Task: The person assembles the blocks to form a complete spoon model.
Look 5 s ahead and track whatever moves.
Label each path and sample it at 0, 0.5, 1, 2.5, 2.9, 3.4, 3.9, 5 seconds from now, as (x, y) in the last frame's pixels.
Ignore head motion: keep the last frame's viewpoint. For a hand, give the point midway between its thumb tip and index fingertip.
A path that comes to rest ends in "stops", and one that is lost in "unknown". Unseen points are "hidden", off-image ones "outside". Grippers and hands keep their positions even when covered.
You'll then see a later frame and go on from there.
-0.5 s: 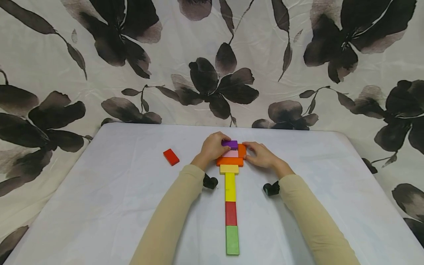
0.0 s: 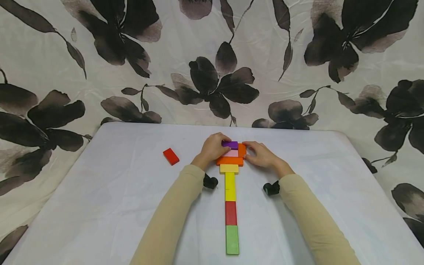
left hand: (224, 144) (224, 145) (224, 145) (174, 144) (167, 150) (165, 153) stops

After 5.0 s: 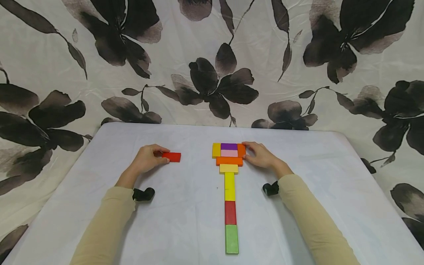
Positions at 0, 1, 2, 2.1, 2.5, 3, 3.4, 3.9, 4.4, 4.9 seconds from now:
red rectangular block: (172, 157) (198, 141) (221, 138) (222, 137) (225, 139) (228, 140) stops
left hand: (164, 155) (191, 141) (214, 136) (214, 136) (218, 137) (220, 138) (221, 138) (219, 138) stops

